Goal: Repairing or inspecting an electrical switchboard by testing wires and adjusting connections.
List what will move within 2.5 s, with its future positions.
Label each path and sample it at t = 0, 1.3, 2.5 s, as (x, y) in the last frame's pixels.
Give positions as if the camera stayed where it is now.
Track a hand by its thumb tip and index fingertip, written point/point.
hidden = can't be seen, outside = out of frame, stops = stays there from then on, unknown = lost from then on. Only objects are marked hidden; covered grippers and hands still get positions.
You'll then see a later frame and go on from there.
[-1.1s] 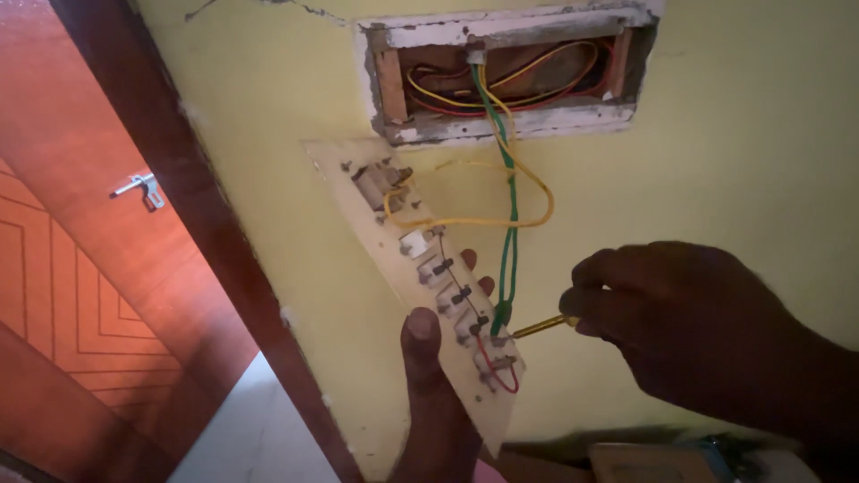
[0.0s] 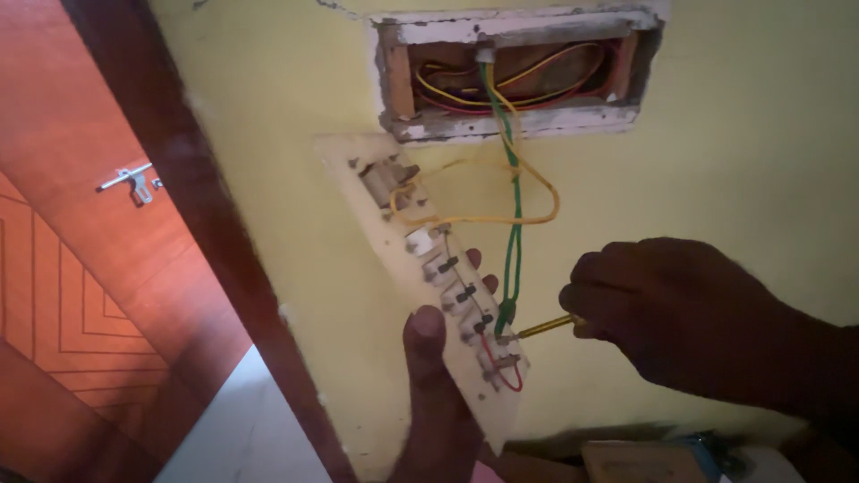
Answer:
white switchboard panel: (428, 279) (431, 283) (447, 292)
yellow tester screwdriver: (552, 325) (556, 324) (564, 348)
left hand: (421, 323)/(464, 266) (424, 322)/(469, 270) (450, 334)/(461, 278)
right hand: (591, 340)/(586, 314) (594, 342)/(593, 322) (592, 352)/(614, 345)

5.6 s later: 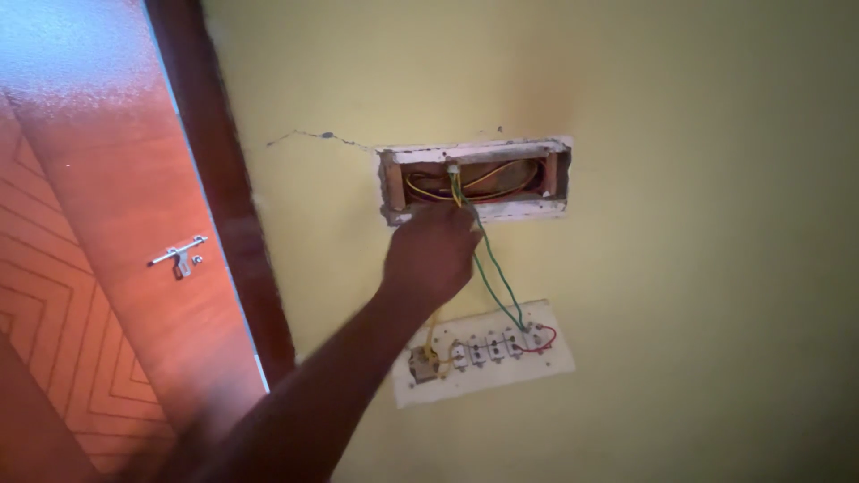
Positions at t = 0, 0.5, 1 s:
bundle of red, black and yellow wires: (476, 185) (483, 204) (495, 344)
left hand: (474, 238)/(464, 230) (506, 224)/(508, 221) outside

